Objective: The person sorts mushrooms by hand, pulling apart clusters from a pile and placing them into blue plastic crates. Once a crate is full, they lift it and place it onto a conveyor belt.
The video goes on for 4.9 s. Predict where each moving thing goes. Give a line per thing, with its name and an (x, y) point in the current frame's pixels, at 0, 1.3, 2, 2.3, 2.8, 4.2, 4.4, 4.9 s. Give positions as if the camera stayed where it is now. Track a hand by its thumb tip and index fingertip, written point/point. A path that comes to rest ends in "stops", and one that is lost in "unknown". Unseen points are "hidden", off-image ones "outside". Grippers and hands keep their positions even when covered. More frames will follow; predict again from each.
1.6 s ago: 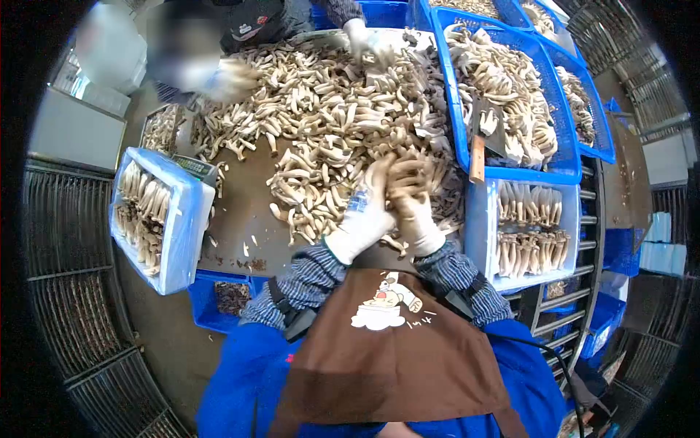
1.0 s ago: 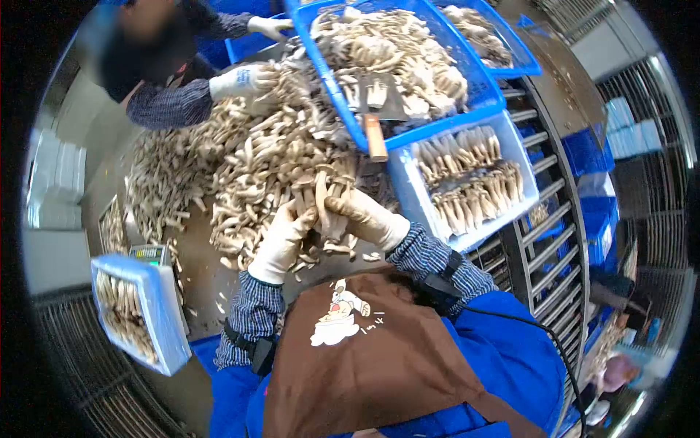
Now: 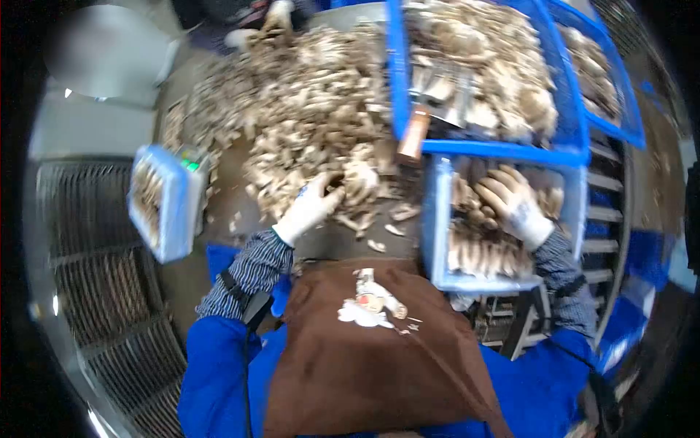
beige mushroom cluster: hidden (302, 169) (517, 204) (510, 191) hidden hidden hidden hidden
beige mushroom cluster: hidden hidden hidden (359, 166) (334, 181) (288, 172) (270, 167) (288, 166)
small mushroom clump: hidden hidden hidden hidden hidden hidden (306, 171) (519, 198)
left hand: (342, 192)/(339, 177) (296, 189)/(298, 160) (356, 196)/(351, 159) (362, 187)/(361, 154) (307, 155)/(332, 157) (295, 192)/(292, 168) (275, 181)/(280, 150) (288, 168)/(294, 159)
right hand: (490, 205)/(483, 183) (300, 183)/(308, 156) (515, 214)/(526, 188) (520, 198)/(504, 178) (376, 193)/(359, 160) (294, 181)/(313, 153) (291, 181)/(305, 156) (498, 187)/(505, 182)

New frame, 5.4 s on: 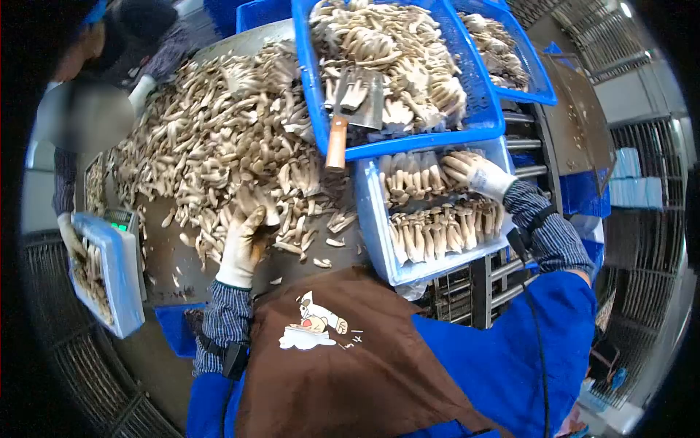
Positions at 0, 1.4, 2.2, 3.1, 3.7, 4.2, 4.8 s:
small mushroom clump: hidden (295, 213) (474, 168) hidden hidden hidden hidden
beige mushroom cluster: hidden hidden hidden hidden (228, 199) (207, 198) (209, 202)
left hand: (260, 212)/(255, 193) (251, 207)/(249, 195) (191, 258)/(195, 260) (259, 237)/(257, 206) (195, 218)/(217, 186) (210, 214)/(195, 190) (205, 207)/(213, 188)
right hand: (463, 179)/(451, 169) (281, 216)/(281, 205) (488, 171)/(471, 156) (274, 225)/(274, 208) (227, 219)/(229, 199) (229, 226)/(238, 181) (217, 212)/(222, 198)

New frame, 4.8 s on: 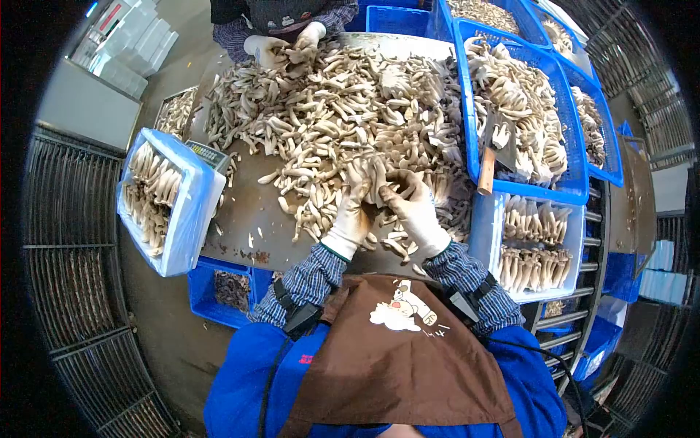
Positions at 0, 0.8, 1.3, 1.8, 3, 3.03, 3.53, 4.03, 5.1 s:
beige mushroom cluster: (370, 177) (313, 194) (360, 192) (405, 202) (514, 221) (514, 218) (465, 218) (462, 214) (367, 214)
small mushroom clump: hidden (377, 187) (512, 217) (572, 226) hidden hidden hidden hidden hidden
left hand: (364, 181)/(370, 166) (310, 194)/(312, 180) (343, 202)/(355, 186) (400, 214)/(393, 190) (503, 222)/(514, 198) (500, 221)/(508, 196) (437, 208)/(432, 193) (462, 223)/(462, 190) (363, 202)/(371, 199)
right hand: (382, 190)/(386, 179) (380, 202)/(375, 192) (502, 220)/(505, 204) (574, 241)/(571, 221) (524, 204)/(509, 208) (525, 203)/(510, 209) (481, 196)/(464, 203) (465, 216)/(459, 199) (561, 221)/(572, 207)

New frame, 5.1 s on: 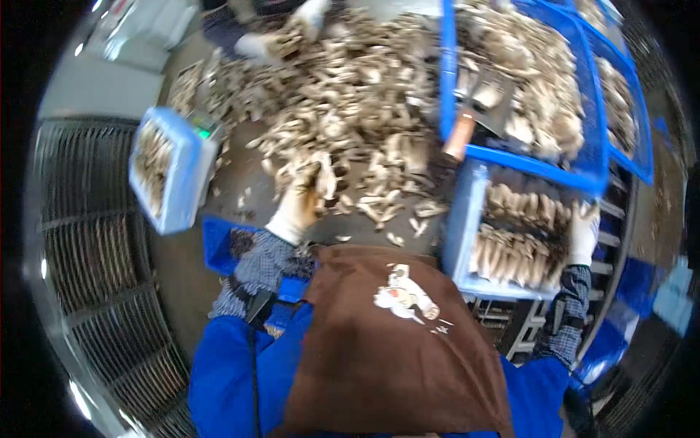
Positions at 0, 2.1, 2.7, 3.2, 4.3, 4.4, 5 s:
beige mushroom bunch: hidden (374, 136) (317, 130) (336, 120) (340, 143) (329, 145) (375, 152)
left hand: (314, 166)/(325, 162) (263, 218)/(264, 206) (319, 152)/(318, 129) (304, 140)/(313, 138) (295, 157)/(299, 149) (302, 159)/(306, 161) (329, 160)/(333, 146)
right hand: (568, 208)/(584, 195) (360, 149)/(388, 135) (314, 133)/(321, 125) (324, 133)/(336, 125) (340, 159)/(346, 146) (325, 158)/(334, 143) (367, 152)/(374, 153)

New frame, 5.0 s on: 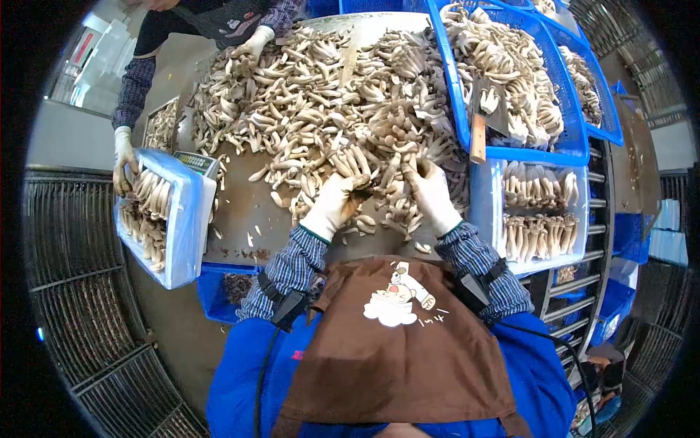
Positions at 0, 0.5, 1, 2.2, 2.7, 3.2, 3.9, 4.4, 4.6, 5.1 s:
beige mushroom bunch: (409, 164) (425, 169) (471, 184) (582, 240) hidden hidden hidden hidden hidden hidden
large brown-capped mushroom cluster: hidden hidden hidden hidden (470, 114) (396, 128) (370, 116) (367, 129) (360, 133) (343, 129)
left hand: (364, 179)/(364, 165) (412, 198)/(411, 158) (447, 201)/(452, 175) (568, 180)/(573, 180) (554, 182)/(572, 173) (383, 150)/(377, 109) (370, 131)/(373, 123) (349, 127)/(362, 114) (355, 134)/(365, 136) (356, 139)/(346, 137)
right hand: (404, 165)/(405, 166) (444, 160)/(433, 151) (465, 182)/(468, 172) (577, 247)/(581, 240) (557, 188)/(572, 175) (526, 203)/(533, 184) (381, 139)/(399, 120) (368, 165)/(369, 150) (369, 144)/(387, 124) (384, 161)/(403, 137)

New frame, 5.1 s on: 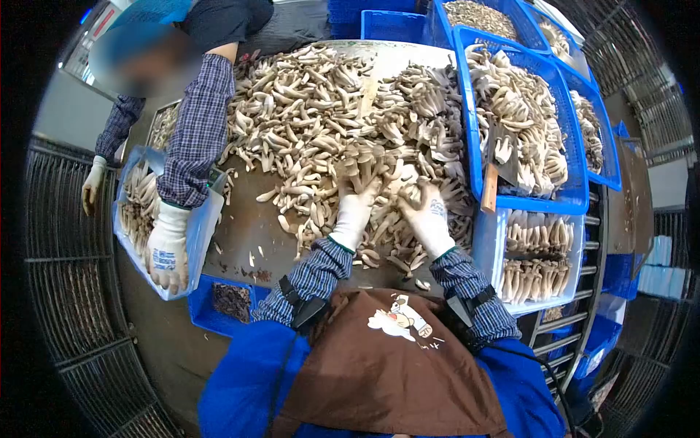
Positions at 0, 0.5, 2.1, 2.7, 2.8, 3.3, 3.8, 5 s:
large brown-capped mushroom cluster: (363, 166) (356, 162) (406, 169) (461, 177) (465, 186) (442, 196) (427, 192) (488, 220)
left hand: (376, 179)/(363, 174) (338, 160)/(352, 154) (377, 174)/(383, 154) (441, 180)/(431, 149) (438, 190)/(443, 162) (415, 207)/(413, 174) (398, 204)/(402, 184) (468, 232)/(472, 219)
right hand: (399, 202)/(419, 180) (403, 196)/(417, 178) (560, 286)/(579, 279) (558, 282)/(562, 274) (555, 283)/(559, 275) (566, 233)/(573, 232) (572, 233)/(574, 228) (565, 236)/(571, 226)

